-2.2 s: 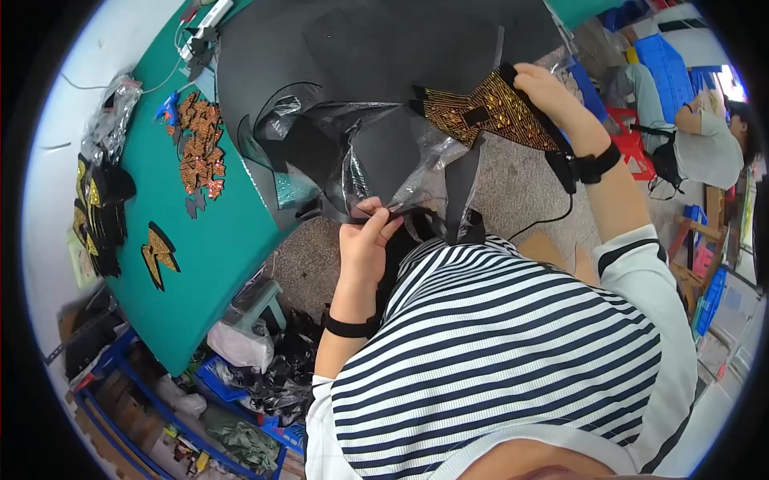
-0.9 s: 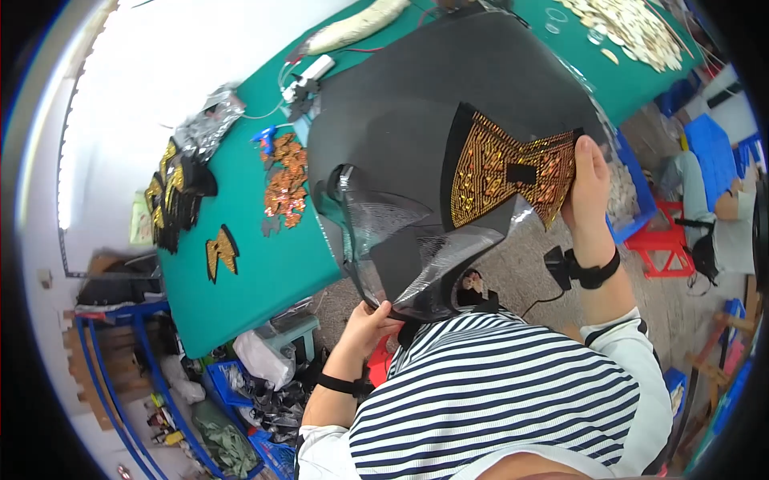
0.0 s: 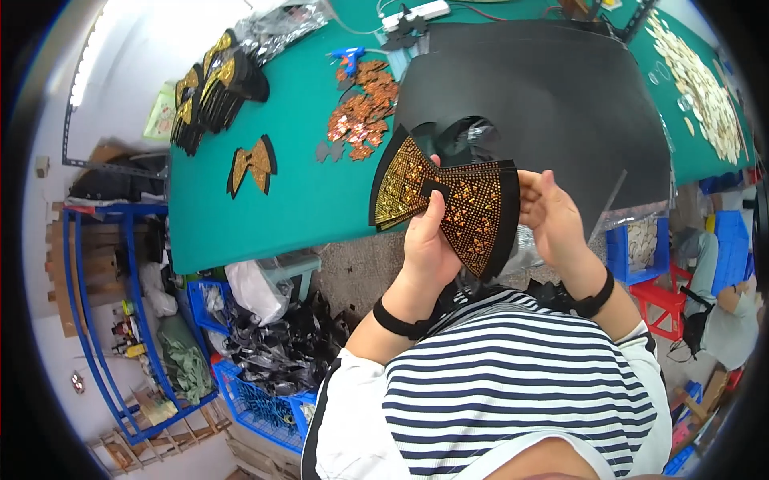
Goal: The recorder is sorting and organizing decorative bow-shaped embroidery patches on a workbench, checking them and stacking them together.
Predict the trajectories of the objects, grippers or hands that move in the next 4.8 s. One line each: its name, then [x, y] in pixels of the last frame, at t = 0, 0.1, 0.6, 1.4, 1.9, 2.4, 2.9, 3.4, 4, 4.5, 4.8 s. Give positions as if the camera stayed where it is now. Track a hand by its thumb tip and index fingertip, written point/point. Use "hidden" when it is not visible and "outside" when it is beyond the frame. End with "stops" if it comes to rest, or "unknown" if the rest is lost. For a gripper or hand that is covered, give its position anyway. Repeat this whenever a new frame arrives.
stack of gold-studded black bow patches: [447, 198] [409, 189] [306, 206] [268, 205] [268, 182] [258, 169] [252, 169] [230, 165] [233, 157] [242, 165] [245, 156]
black cut-out sheet with clear film: [529, 132] [529, 132] [523, 145] [552, 151] [568, 139] [592, 136] [596, 132] [596, 132] [606, 137] [583, 132] [593, 145]
left hand: [435, 189]/[443, 159] [404, 182]/[414, 153] [325, 196]/[336, 190] [280, 200]/[290, 196] [286, 180]/[289, 175] [274, 177]/[276, 173] [268, 183]/[271, 180] [229, 169]/[236, 164] [228, 161]/[234, 155] [236, 165]/[242, 161] [259, 158]/[250, 176]
right hand: [546, 172]/[509, 177] [540, 171]/[517, 174] [577, 218]/[580, 212] [626, 231]/[624, 228] [669, 170]/[667, 176] [665, 163]/[664, 172] [666, 149]/[669, 159] [673, 165]/[676, 176] [688, 185]/[689, 195] [658, 161]/[664, 180] [665, 173]/[668, 183]

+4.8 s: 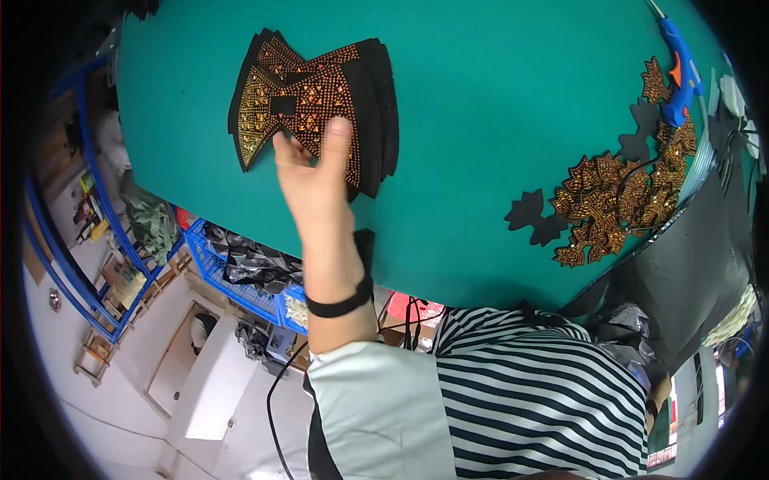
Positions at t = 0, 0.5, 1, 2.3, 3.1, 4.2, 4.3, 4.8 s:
stack of gold-studded black bow patches: [303, 110] [295, 103] [292, 143] [288, 122] [304, 129] stops
black cut-out sheet with clear film: [673, 282] [675, 276] [681, 268] [671, 259] [649, 250] [651, 370] [644, 356] [639, 432]
left hand: [343, 118]/[295, 120] [373, 135]/[288, 108] [288, 166]/[281, 121] [364, 167]/[293, 123] [505, 252]/[502, 209] [572, 351]/[580, 342] [526, 335]/[532, 320] outside
right hand: [669, 369]/[666, 366] [681, 352]/[674, 357] [684, 338]/[679, 341] [683, 321]/[680, 319] [669, 359]/[674, 354] [686, 407]/[697, 398] [682, 393]/[694, 382] [683, 441]/[694, 437]

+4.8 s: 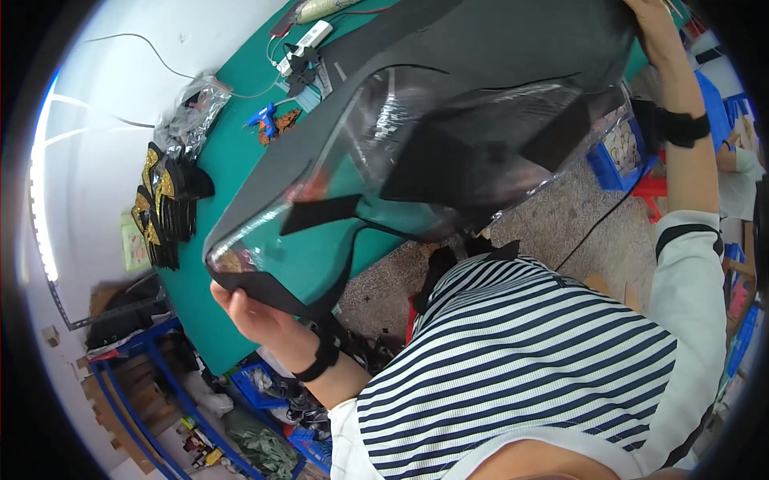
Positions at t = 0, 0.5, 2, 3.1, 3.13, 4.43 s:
black cut-out sheet with clear film: [445, 120] [453, 137] [396, 142] [389, 148] [389, 147] [413, 167]
left hand: [244, 288]/[231, 275] [379, 242]/[375, 235] [357, 219]/[355, 214] [355, 199]/[357, 195] [355, 199]/[358, 195] [318, 199]/[322, 195]
right hand: outside [552, 108]/[546, 86] [359, 214]/[359, 205] [352, 204]/[355, 191] [350, 207]/[354, 189] [559, 76]/[552, 68]

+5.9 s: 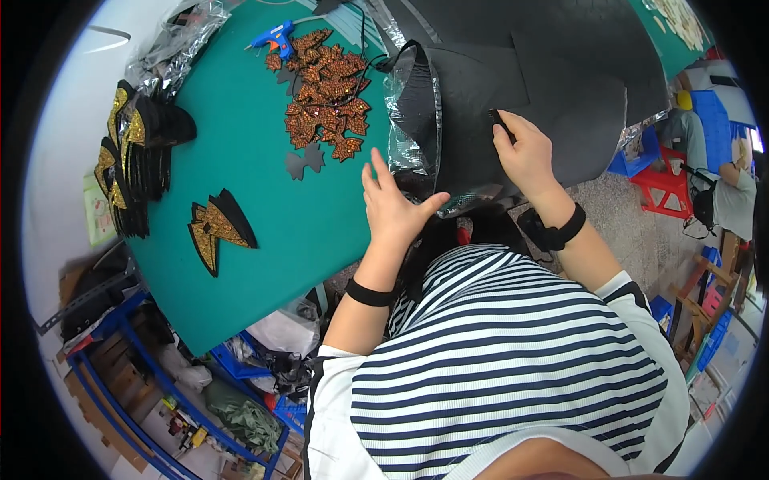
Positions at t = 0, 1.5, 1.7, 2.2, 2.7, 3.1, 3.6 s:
gold-studded black bow patches: [475, 84] [475, 95] [460, 114] [508, 127] [470, 132] [472, 126] [474, 126]
left hand: [444, 196]/[372, 153] [408, 172]/[413, 171] [415, 168]/[422, 171] [407, 170]/[418, 170] [417, 169]/[434, 170] [401, 164]/[433, 166] [424, 169]/[443, 160]
right hand: [500, 128]/[499, 113] [511, 152]/[507, 136] [482, 168]/[478, 151] [544, 138]/[537, 126] [484, 183]/[482, 165] [492, 172]/[491, 157] [489, 184]/[487, 170]

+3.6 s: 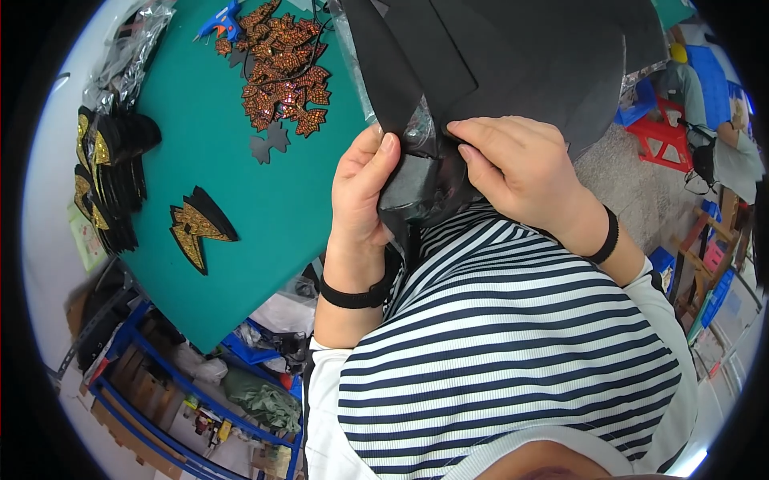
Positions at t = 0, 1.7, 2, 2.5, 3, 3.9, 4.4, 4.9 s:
black cut-out sheet with clear film: [481, 84] [514, 63] [512, 55] [485, 100] [444, 79] [444, 70] [434, 78] [450, 77]
gold-studded black bow patches: [442, 78] [449, 60] [453, 52] [564, 21] hidden [493, 38] [490, 44] [484, 43]
left hand: [388, 136]/[411, 122] [428, 130]/[439, 125] [431, 118]/[439, 111] [335, 99]/[344, 97] [301, 82]/[307, 77] [404, 113]/[363, 100] [380, 137]/[352, 124] [420, 153]/[377, 121]
right hand: [468, 147]/[464, 130] [472, 145]/[475, 130] [479, 129]/[470, 123] outside unknown

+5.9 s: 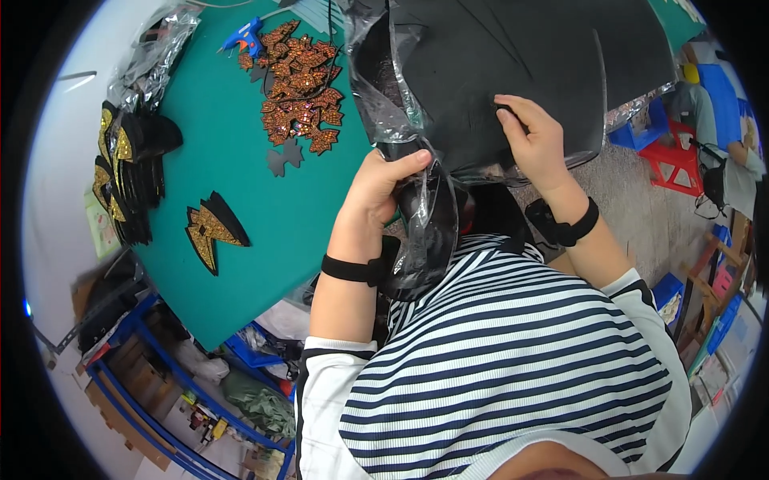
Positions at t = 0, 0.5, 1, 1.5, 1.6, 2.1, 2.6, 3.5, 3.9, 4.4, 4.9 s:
black cut-out sheet with clear film: [451, 108] [461, 108] [469, 99] [478, 96] [458, 104] [476, 96] [460, 130] [406, 96] [433, 78] [441, 107] [433, 120]
gold-studded black bow patches: [487, 70] [471, 80] [470, 82] [479, 78] [490, 83] [484, 78] [574, 40] [658, 60] [508, 69] [514, 73] [529, 75]
left hand: [427, 156]/[421, 147] [439, 157]/[435, 143] [462, 155]/[454, 143] [471, 154]/[466, 139] [457, 148]/[453, 135] [471, 154]/[469, 138] [387, 132]/[387, 125] [358, 128]/[327, 116] [422, 161]/[403, 102] [442, 136]/[397, 119] [432, 119]/[445, 115]
right hand: [503, 114]/[501, 104] [484, 138]/[486, 126] [478, 148]/[477, 136] [494, 133]/[493, 120] [526, 104]/[518, 99] [487, 146]/[502, 123] [628, 27]/[628, 39] [712, 93]/[703, 92] [518, 117]/[520, 103] [515, 118]/[518, 105] [534, 119]/[538, 105]

